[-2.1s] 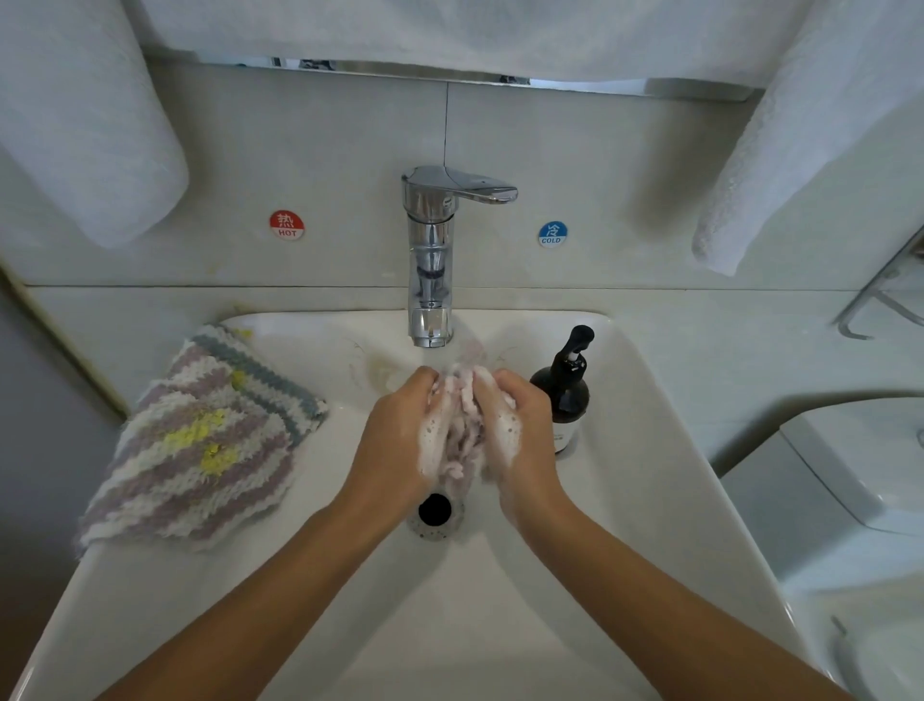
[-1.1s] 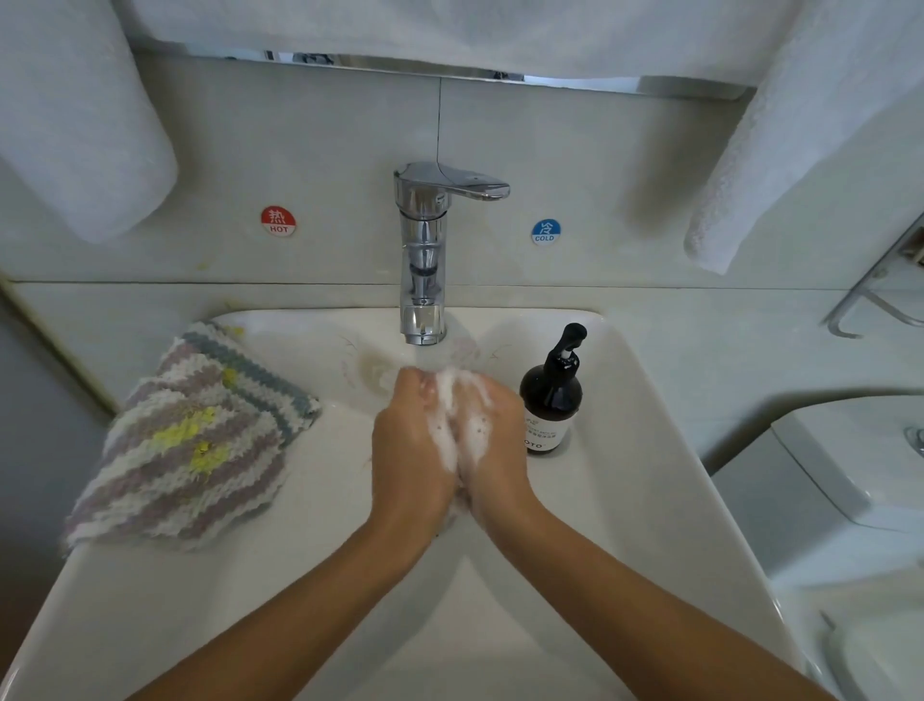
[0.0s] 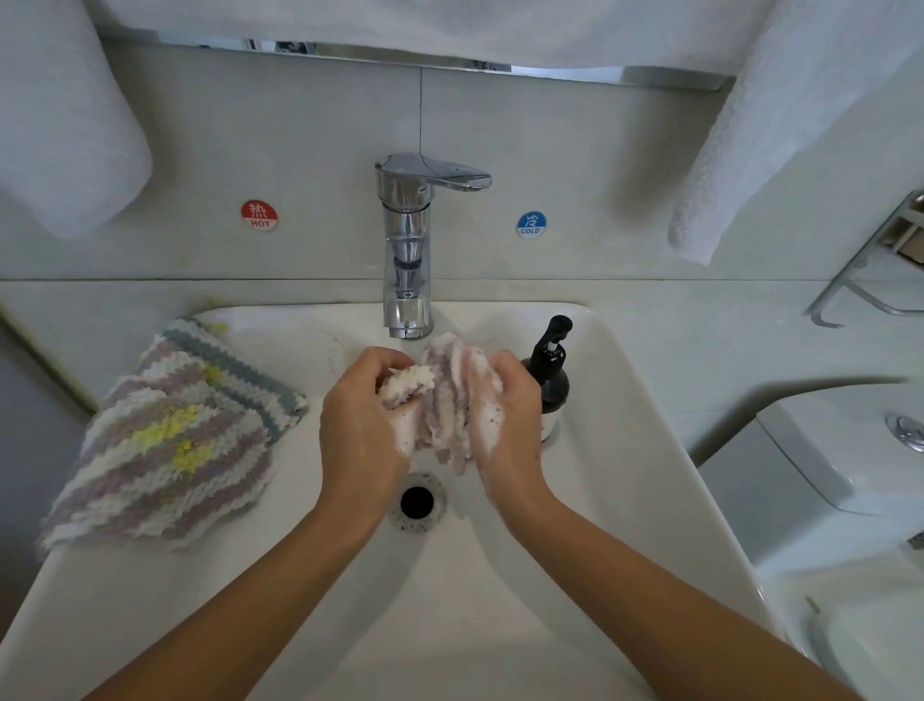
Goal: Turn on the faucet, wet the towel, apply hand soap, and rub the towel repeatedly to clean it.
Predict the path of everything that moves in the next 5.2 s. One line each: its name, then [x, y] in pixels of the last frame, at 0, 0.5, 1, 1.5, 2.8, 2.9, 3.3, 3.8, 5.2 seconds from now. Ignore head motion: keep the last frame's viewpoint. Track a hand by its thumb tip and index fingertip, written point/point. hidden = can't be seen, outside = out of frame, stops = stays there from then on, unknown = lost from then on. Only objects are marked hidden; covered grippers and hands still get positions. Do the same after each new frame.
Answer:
small soapy pink-and-white striped towel: [443, 400] [456, 384] [432, 408] [456, 403] [455, 425] [456, 433] [449, 430] [424, 441] [436, 397]
left hand: [419, 392]/[420, 369] [442, 395]/[452, 363] [422, 351]/[422, 348] [449, 366]/[463, 406] [437, 380]/[442, 428] [438, 382]/[449, 426] [429, 376]/[440, 416] [401, 354]/[410, 411] [426, 354]/[405, 384]
right hand: [466, 355]/[483, 393] [454, 376]/[469, 384] [432, 372]/[412, 369] [462, 335]/[460, 380] [441, 354]/[454, 391] [432, 361]/[452, 397] [422, 384]/[433, 418] [415, 392]/[418, 430] [467, 369]/[446, 370]

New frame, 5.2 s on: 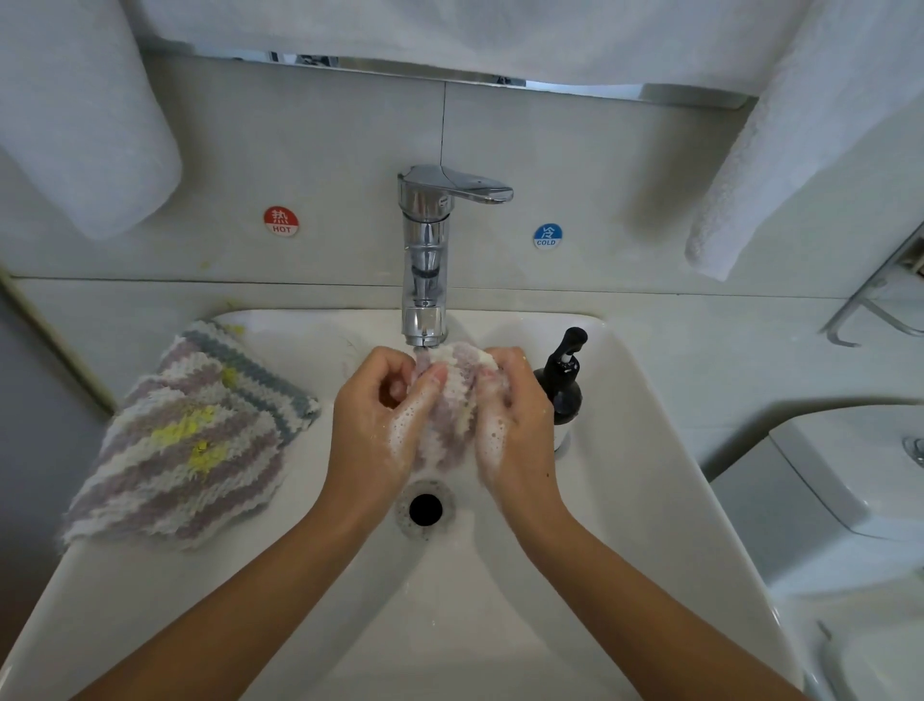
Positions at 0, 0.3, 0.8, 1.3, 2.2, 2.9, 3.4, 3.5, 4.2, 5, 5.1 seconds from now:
small soapy pink-and-white striped towel: [450, 405] [450, 405] [454, 406] [437, 410] [427, 458] [453, 418] [456, 402] [446, 438] [434, 434] [419, 399] [416, 404]
left hand: [442, 362]/[421, 392] [415, 360]/[437, 357] [460, 393]/[456, 387] [406, 353]/[398, 370] [410, 361]/[417, 416] [428, 395]/[423, 390] [457, 369]/[472, 396] [429, 358]/[452, 404] [416, 375]/[420, 403] [372, 389]/[388, 381] [385, 385]/[395, 395]
right hand: [481, 378]/[461, 378] [479, 368]/[459, 378] [471, 376]/[444, 379] [468, 365]/[457, 354] [424, 381]/[410, 429] [498, 336]/[526, 376] [469, 339]/[469, 368] [451, 371]/[454, 402] [426, 383]/[427, 392] [452, 426]/[441, 394] [467, 417]/[453, 397]

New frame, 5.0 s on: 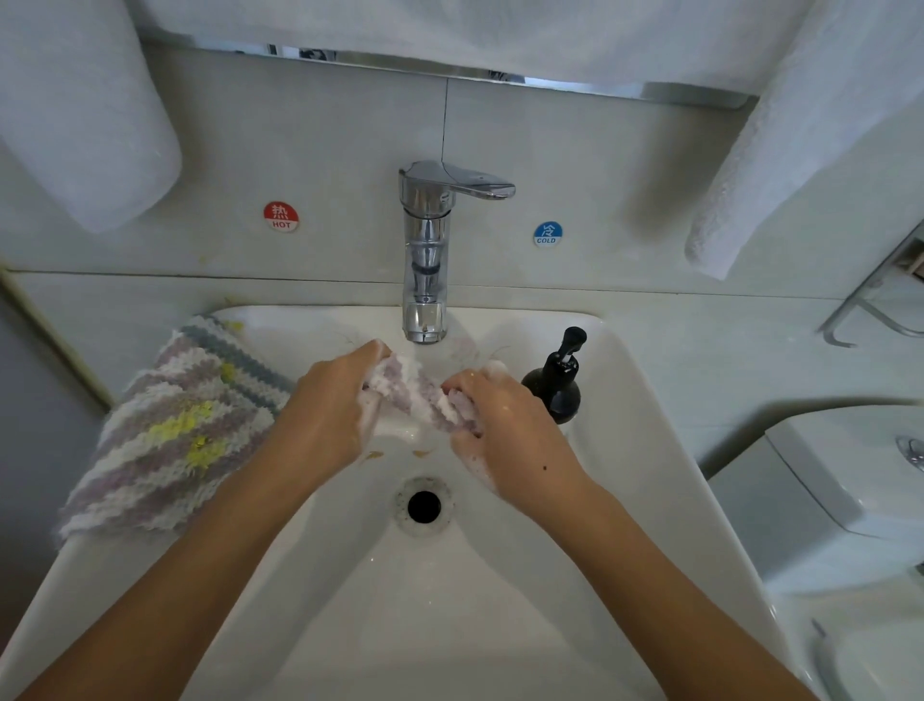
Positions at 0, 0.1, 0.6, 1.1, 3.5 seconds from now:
small soapy pink-and-white striped towel: [419, 396] [415, 400] [436, 404] [426, 416] hidden
left hand: [372, 385]/[388, 377] [385, 382]/[394, 392] [431, 393]/[449, 384] [411, 416]/[409, 378] unknown
right hand: [451, 423]/[441, 391] [467, 414]/[452, 393] [483, 416]/[464, 396] [450, 412]/[454, 392] unknown

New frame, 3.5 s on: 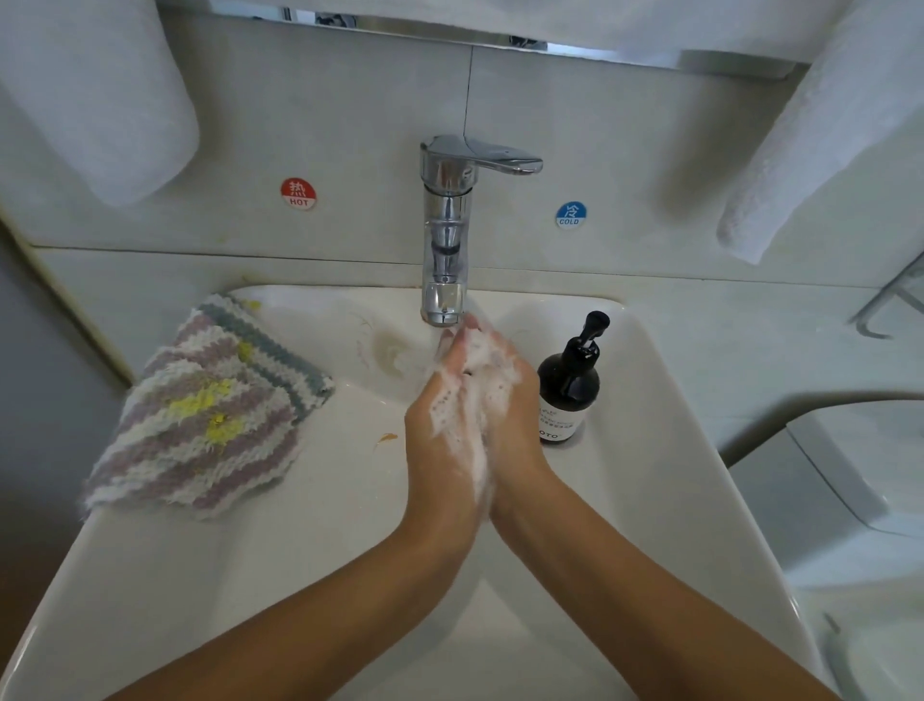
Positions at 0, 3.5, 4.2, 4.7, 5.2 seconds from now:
small soapy pink-and-white striped towel: hidden hidden hidden [430, 391] [461, 378]

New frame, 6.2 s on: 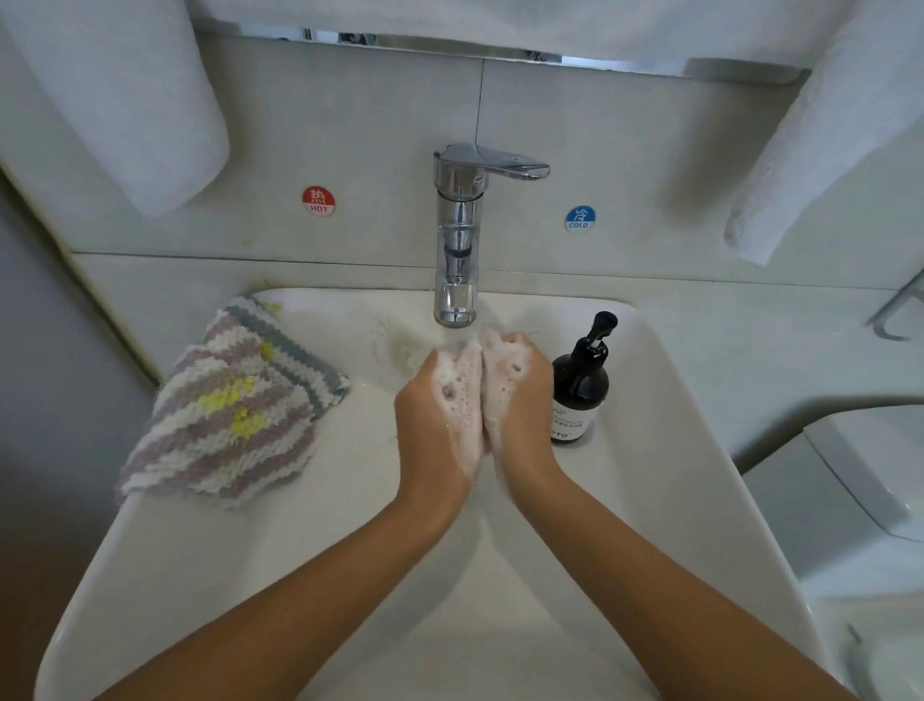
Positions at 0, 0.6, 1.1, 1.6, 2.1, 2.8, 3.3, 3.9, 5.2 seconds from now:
small soapy pink-and-white striped towel: [479, 402] [460, 407] [478, 401] [467, 400] [468, 380] [471, 402] [463, 404] stops
left hand: [469, 359]/[471, 391] [444, 352]/[462, 379] [457, 388]/[471, 393] [452, 363]/[461, 375] [447, 369]/[453, 347] [478, 359]/[469, 366] unknown
right hand: [483, 345]/[485, 366] [465, 380]/[464, 395] [474, 344]/[467, 353] [465, 372]/[462, 397] [457, 360]/[463, 356] [477, 349]/[488, 372] unknown

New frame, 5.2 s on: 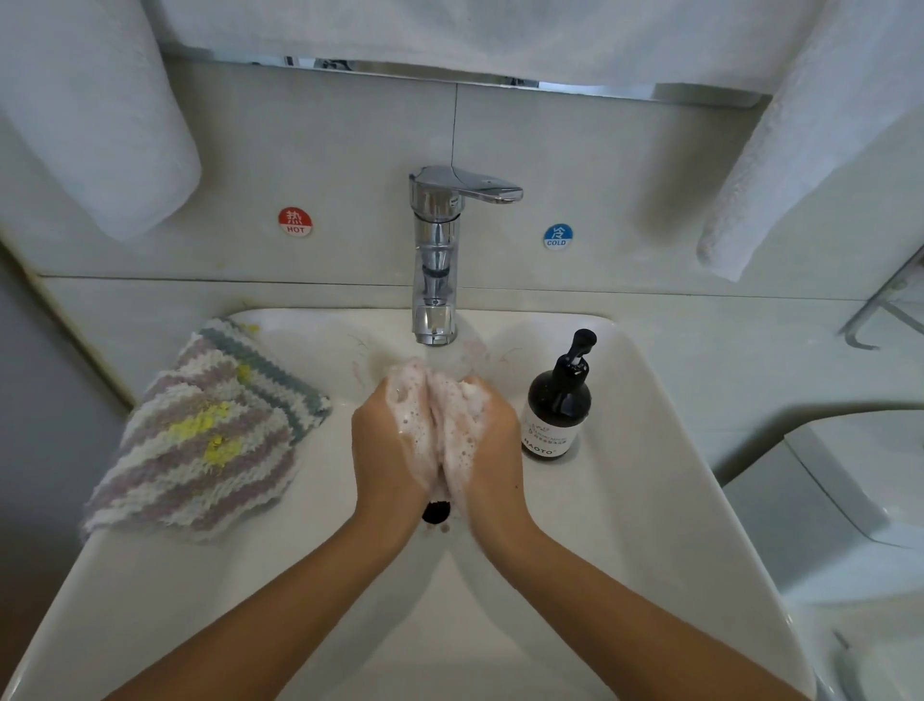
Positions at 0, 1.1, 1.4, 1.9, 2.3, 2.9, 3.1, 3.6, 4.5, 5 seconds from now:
small soapy pink-and-white striped towel: [437, 426] [438, 430] [450, 431] [459, 428] [461, 425] [458, 428] [433, 431] [448, 420] [453, 421] [459, 432]
chrome faucet lever handle: [479, 186] [479, 186] [479, 186] [479, 186] [479, 186] [479, 186] [479, 186] [479, 186] [477, 185] [471, 170]
left hand: [412, 378]/[423, 414] [424, 386]/[431, 413] [433, 398]/[440, 418] [433, 394]/[450, 425] [434, 398]/[451, 427] [430, 406]/[447, 427] [421, 390]/[431, 415] [423, 352]/[433, 375] [432, 380]/[436, 398] [444, 383]/[451, 388]
right hand: [429, 390]/[435, 412] [444, 396]/[439, 423] [445, 383]/[444, 416] [457, 376]/[455, 399] [448, 376]/[442, 392] [456, 374]/[463, 404] [436, 419]/[433, 423] [452, 363]/[450, 391] [481, 186]/[516, 192] [465, 155]/[507, 161]

